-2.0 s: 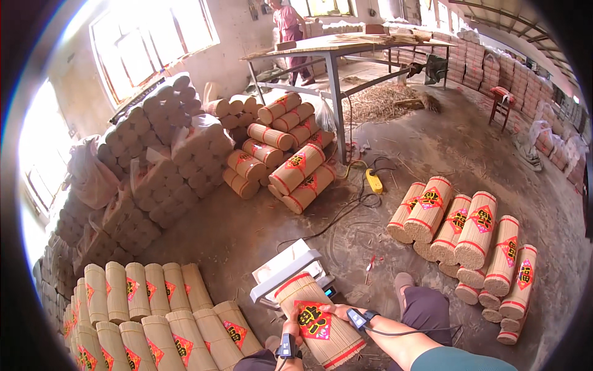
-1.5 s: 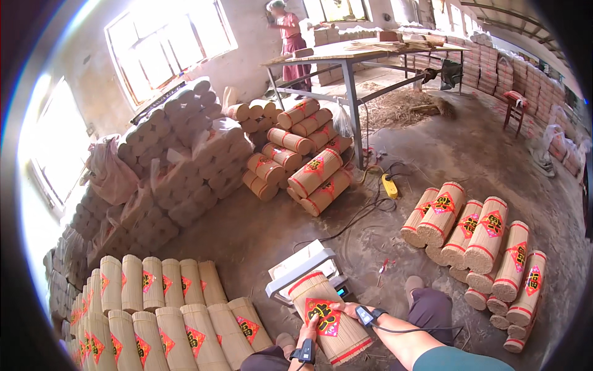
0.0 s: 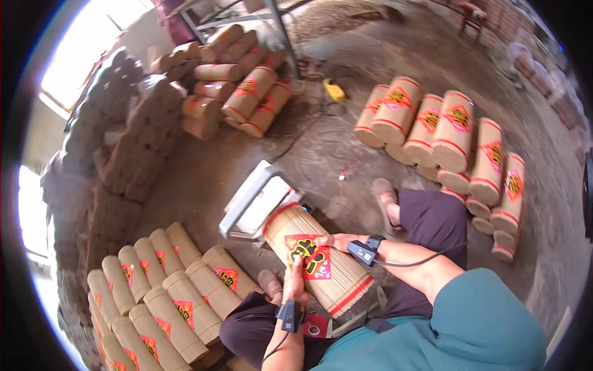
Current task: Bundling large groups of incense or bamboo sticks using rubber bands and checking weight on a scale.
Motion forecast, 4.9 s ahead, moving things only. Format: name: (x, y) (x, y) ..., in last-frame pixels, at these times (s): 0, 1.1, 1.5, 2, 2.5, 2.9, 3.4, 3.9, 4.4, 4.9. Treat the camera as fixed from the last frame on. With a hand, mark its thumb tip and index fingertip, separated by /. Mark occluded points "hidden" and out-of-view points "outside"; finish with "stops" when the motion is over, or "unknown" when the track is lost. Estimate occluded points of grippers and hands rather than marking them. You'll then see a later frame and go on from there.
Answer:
stick bundle with red bands and red label: (318, 260) (407, 102) (412, 111) (417, 115) stops
stick bundle with yellow rubber bands and red label: hidden hidden hidden hidden outside outside outside (267, 363) (277, 367) outside
left hand: (297, 256)/(304, 251) (329, 240)/(333, 239) (337, 240)/(339, 238) (180, 284)/(186, 267) outside outside (256, 367)/outside outside outside/(267, 369) outside
right hand: (317, 240)/(310, 252) (426, 90)/(417, 101) (422, 92)/(422, 100) (412, 106)/(402, 105) (238, 304)/(235, 292) outside/(232, 369) (264, 357)/(268, 347) (277, 368)/(287, 359) (267, 370)/(280, 360) outside

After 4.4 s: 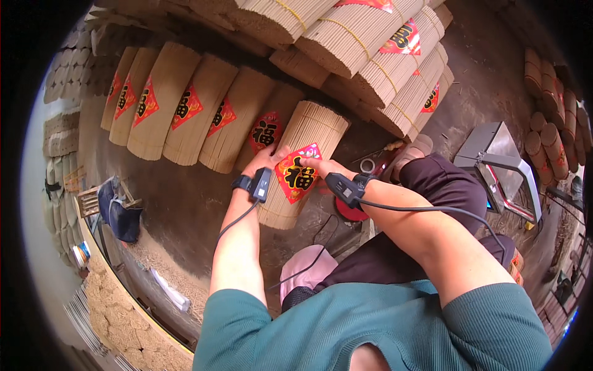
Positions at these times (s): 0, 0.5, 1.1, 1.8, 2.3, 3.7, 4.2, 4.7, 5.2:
stick bundle with yellow rubber bands and red label: (299, 167) (283, 179) (478, 163) (525, 267) (505, 271) (513, 294) (513, 297) (506, 263) (489, 256)
left hand: (286, 148)/(285, 147) (213, 199)/(230, 160) (537, 352)/(578, 172) (543, 278)/(545, 242) (529, 253)/(522, 261) unknown
right hand: (300, 162)/(310, 168) (305, 169)/(297, 161) (534, 174)/(524, 143) (536, 283)/(537, 259) (527, 331)/(537, 297) (505, 311)/(547, 279) (514, 309)/(555, 282) (505, 309)/(541, 280) (511, 281)/(506, 251)

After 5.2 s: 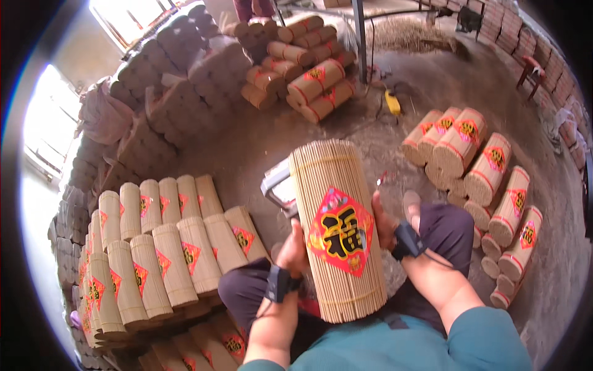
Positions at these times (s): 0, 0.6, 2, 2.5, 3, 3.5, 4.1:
stick bundle with yellow rubber bands and red label: (337, 230) (330, 241) (323, 220) stops
left hand: (289, 220)/(322, 214) (305, 222)/(317, 224) (303, 209)/(310, 211) (306, 210)/(314, 212) (308, 204)/(316, 206) unknown
right hand: (374, 192)/(336, 206) (348, 209)/(328, 216) (325, 195)/(320, 197) (327, 198)/(323, 203) (333, 201)/(329, 210) (324, 206)/(326, 210) (326, 204)/(329, 208)

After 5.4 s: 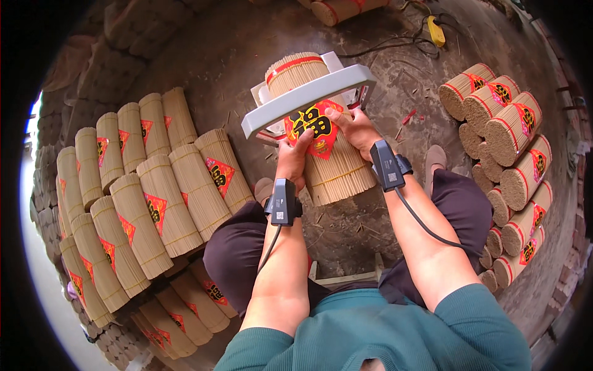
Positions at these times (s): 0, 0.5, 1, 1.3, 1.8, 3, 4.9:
stick bundle with yellow rubber bands and red label: (318, 128) (318, 128) (338, 117) (309, 123) (305, 122) (308, 137) (311, 260)
left hand: (311, 131)/(309, 129) (310, 131)/(313, 129) (331, 124)/(330, 117) (300, 141)/(301, 146) (315, 153)/(307, 141) (300, 154)/(304, 146) (189, 269)/(256, 224)
right hand: (327, 110)/(334, 112) (327, 111)/(336, 113) (353, 112)/(361, 109) (324, 140)/(342, 129) (323, 151)/(334, 135) (322, 153)/(325, 137) (431, 266)/(406, 210)

